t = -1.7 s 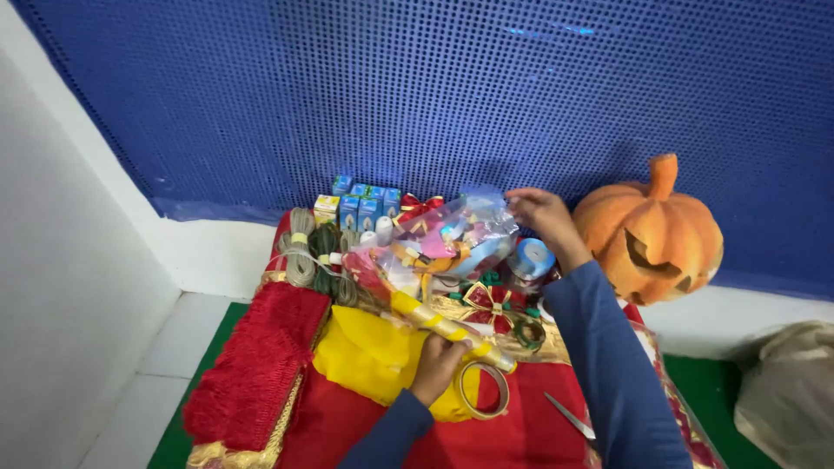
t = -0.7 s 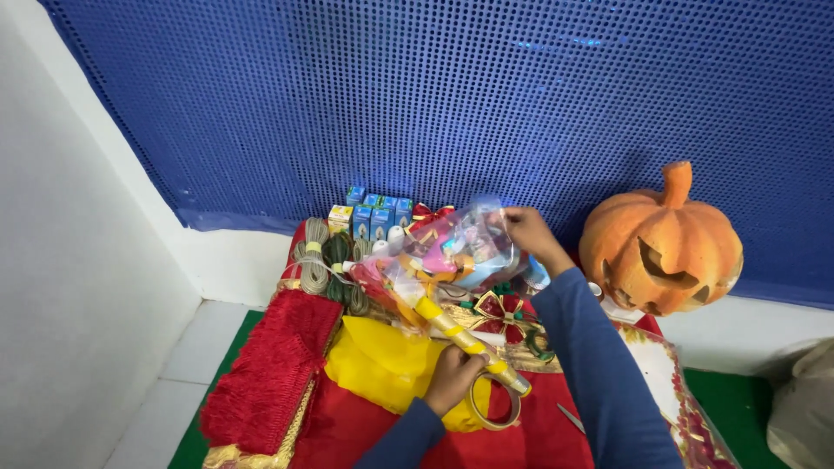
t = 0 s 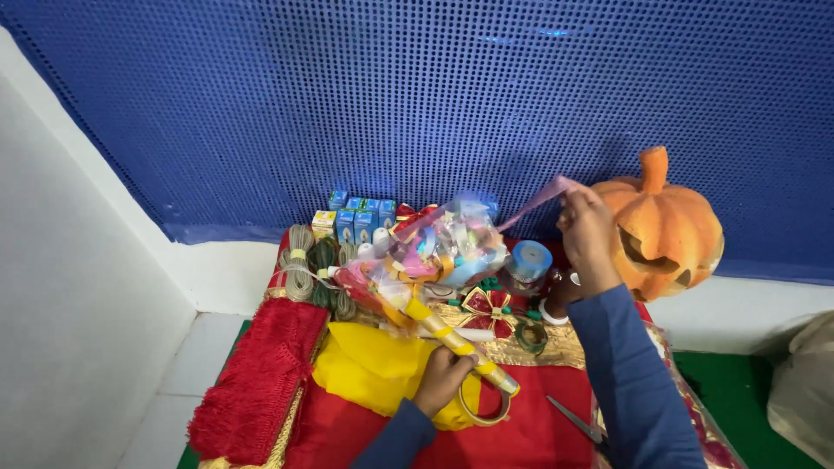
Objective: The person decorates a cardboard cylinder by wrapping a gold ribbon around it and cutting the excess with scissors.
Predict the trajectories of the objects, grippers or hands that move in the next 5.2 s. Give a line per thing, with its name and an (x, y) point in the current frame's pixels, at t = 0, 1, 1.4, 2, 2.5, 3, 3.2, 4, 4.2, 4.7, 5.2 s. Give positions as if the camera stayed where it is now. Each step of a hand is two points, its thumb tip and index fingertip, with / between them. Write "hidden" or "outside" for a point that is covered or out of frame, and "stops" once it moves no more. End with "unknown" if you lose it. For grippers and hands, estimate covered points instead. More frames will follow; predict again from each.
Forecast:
yellow cardboard cylinder: (460, 345) (468, 352) (480, 365) (490, 374) (511, 390) (508, 393) (508, 390) (495, 384) (495, 383) (497, 382) (502, 386)
long pale gold ribbon: (465, 349) (472, 357) (483, 374) (491, 380) (509, 394) (506, 397) (505, 395) (495, 380) (496, 378) (498, 377) (501, 390)
short pinkish-brown ribbon piece: (537, 199) (523, 210) (551, 255) (524, 313) (529, 313) (540, 314) (540, 319) (511, 324) (508, 329) (510, 332) (508, 339)
left hand: (472, 360)/(478, 352) (476, 369)/(485, 362) (486, 380)/(492, 381) (498, 386)/(493, 393) (515, 414)/(494, 408) (515, 410)/(495, 404) (514, 407)/(496, 400) (500, 399)/(496, 408) (497, 398)/(496, 403) (501, 397)/(497, 401) (507, 402)/(490, 401)
right hand: (575, 190)/(563, 180) (530, 210)/(530, 206) (571, 232)/(563, 233) (542, 309)/(522, 309) (536, 318)/(527, 297) (549, 321)/(539, 294) (553, 326)/(547, 304) (541, 348)/(515, 311) (537, 341)/(516, 312) (528, 335)/(514, 310) (522, 334)/(513, 316)

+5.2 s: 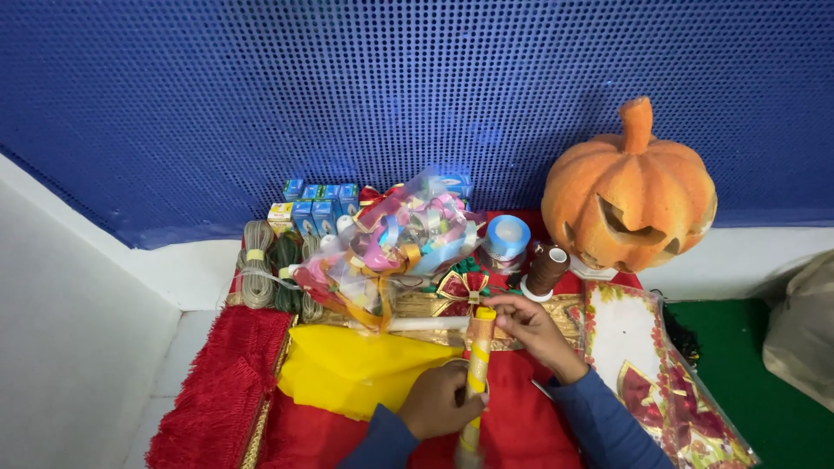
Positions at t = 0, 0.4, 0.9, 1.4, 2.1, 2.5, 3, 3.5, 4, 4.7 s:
yellow cardboard cylinder: (476, 382) (474, 384) (461, 369) (444, 355) (460, 370) (462, 371) (476, 361) (492, 338) stops
long pale gold ribbon: (476, 386) (473, 391) (461, 385) (451, 387) (460, 383) (462, 383) (473, 378) (478, 368) (466, 367) (460, 375)
short pinkish-brown ribbon piece: (481, 330) (482, 325) (493, 298) (501, 308) hidden hidden (456, 318) stops
left hand: (482, 399)/(464, 398) (483, 394)/(468, 395) (470, 374)/(458, 387) (450, 356)/(452, 365) (464, 376)/(460, 386) (465, 379)/(463, 386) (461, 381)/(470, 359) (476, 379)/(467, 340) (455, 360)/(455, 337) (452, 365)/(457, 331)
right hand: (496, 322)/(486, 303) (499, 318)/(490, 307) (512, 295)/(503, 283) (498, 306)/(494, 287) (497, 305)/(490, 293) (473, 348)/(461, 340) (485, 331)/(474, 321) (502, 313)/(493, 303) (499, 310)/(490, 298) (508, 303)/(499, 297)

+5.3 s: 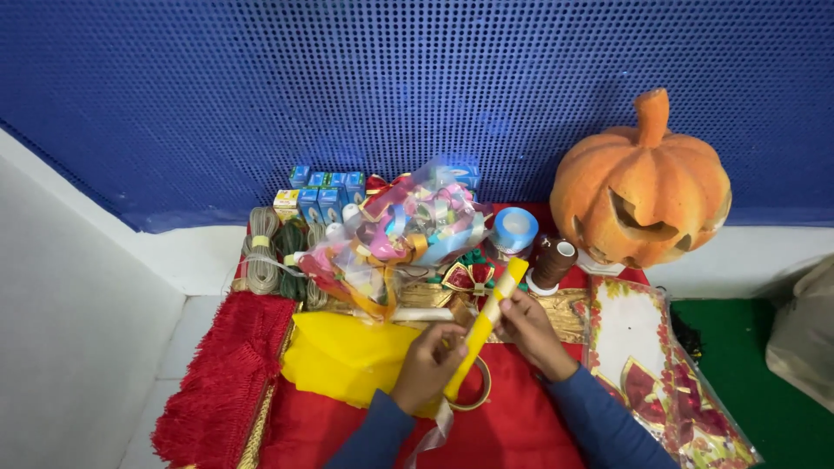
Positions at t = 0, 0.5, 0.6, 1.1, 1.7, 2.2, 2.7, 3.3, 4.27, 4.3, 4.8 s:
yellow cardboard cylinder: (483, 330) (481, 328) (481, 326) (481, 318) (480, 313) (488, 323) (484, 324) (478, 327) stops
long pale gold ribbon: (450, 365) (449, 381) (481, 322) (469, 331) (466, 333) (473, 348) (463, 351) (467, 351) (457, 355) stops
left hand: (464, 350)/(463, 334) (472, 362)/(467, 341) (469, 359)/(463, 339) (463, 355)/(453, 331) (460, 353)/(449, 329) (469, 367)/(469, 337) (459, 357)/(469, 353) (465, 362)/(465, 343) (457, 354)/(472, 340) stops
right hand: (504, 304)/(493, 298) (498, 312)/(491, 299) (502, 309)/(495, 300) (510, 304)/(499, 284) (521, 308)/(520, 303) (520, 310)/(520, 304) (509, 312)/(502, 300) (503, 311)/(507, 312) (497, 315)/(488, 306) stops

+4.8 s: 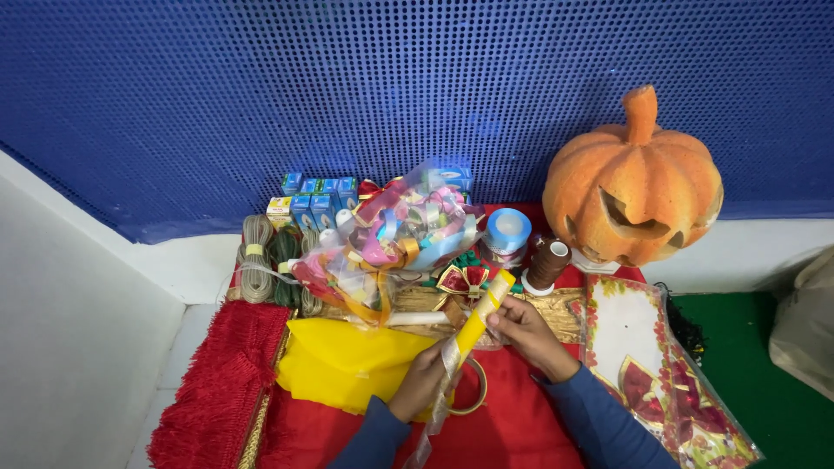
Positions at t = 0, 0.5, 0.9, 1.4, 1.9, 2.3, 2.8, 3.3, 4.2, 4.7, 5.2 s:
yellow cardboard cylinder: (472, 332) (463, 341) (460, 346) (464, 340) (489, 330) (503, 313) (483, 330) (479, 321) (471, 321) stops
long pale gold ribbon: (451, 358) (458, 361) (457, 363) (415, 355) (396, 351) (336, 406) (483, 369) (480, 368) (479, 357) stops
left hand: (451, 356)/(465, 341) (459, 373)/(456, 313) (462, 370)/(462, 320) (405, 323)/(434, 323) (405, 338)/(399, 294) (364, 385)/(403, 375) (435, 363)/(460, 336) (455, 368)/(457, 332) (450, 366)/(456, 339) stops
right hand: (491, 319)/(484, 313) (478, 333)/(468, 323) (474, 338)/(468, 332) (484, 324)/(475, 317) (507, 304)/(494, 303) (535, 285)/(522, 288) (508, 304)/(500, 305) (497, 304)/(488, 298) (502, 302)/(501, 301) (493, 308)/(491, 307) (494, 307)/(492, 307)

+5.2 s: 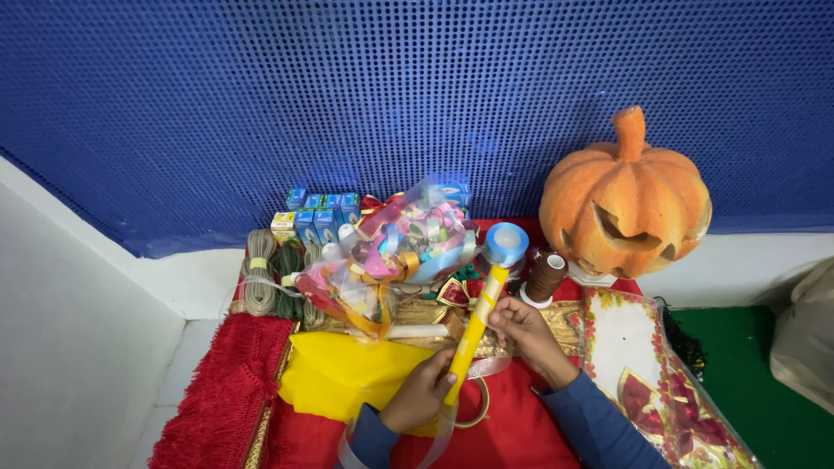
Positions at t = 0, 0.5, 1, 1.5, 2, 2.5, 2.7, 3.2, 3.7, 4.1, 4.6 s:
yellow cardboard cylinder: (473, 335) (472, 342) (472, 339) (470, 341) (462, 360) (464, 359) (472, 334) (469, 330) (467, 331) (467, 330) (465, 341)
left hand: (451, 377)/(460, 354) (456, 387)/(461, 345) (471, 382)/(463, 329) (467, 385)/(463, 331) (467, 383)/(463, 332) (466, 382)/(465, 329) (471, 374)/(453, 324) (460, 367)/(447, 324) (456, 363)/(440, 321) (456, 363)/(441, 322) (453, 358)/(448, 325)
right hand: (493, 317)/(492, 317) (490, 324)/(480, 316) (483, 336)/(472, 329) (481, 340)/(470, 328) (477, 341)/(467, 327) (479, 341)/(469, 328) (482, 335)/(473, 319) (482, 330)/(475, 317) (478, 334)/(473, 321) stops

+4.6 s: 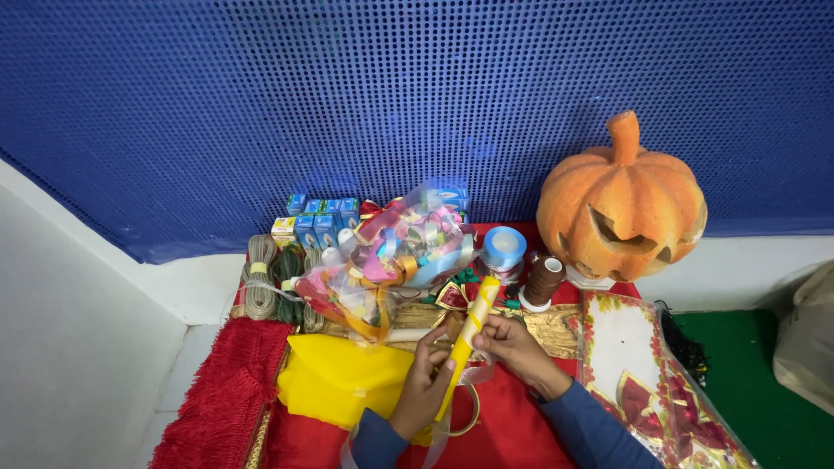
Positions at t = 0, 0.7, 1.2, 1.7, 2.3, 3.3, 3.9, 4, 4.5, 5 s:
yellow cardboard cylinder: (464, 345) (464, 350) (472, 333) (468, 335) (468, 336) (473, 326) stops
long pale gold ribbon: (478, 373) (480, 374) (480, 372) (472, 367) (472, 368) (460, 363) (465, 362) stops
left hand: (452, 363)/(447, 329) (452, 364)/(448, 329) (462, 373)/(455, 347) (452, 364)/(458, 351) (446, 364)/(456, 352) (453, 365)/(455, 346) (444, 361)/(453, 350) (445, 360)/(453, 350) (443, 357)/(459, 355) (445, 360)/(452, 351)

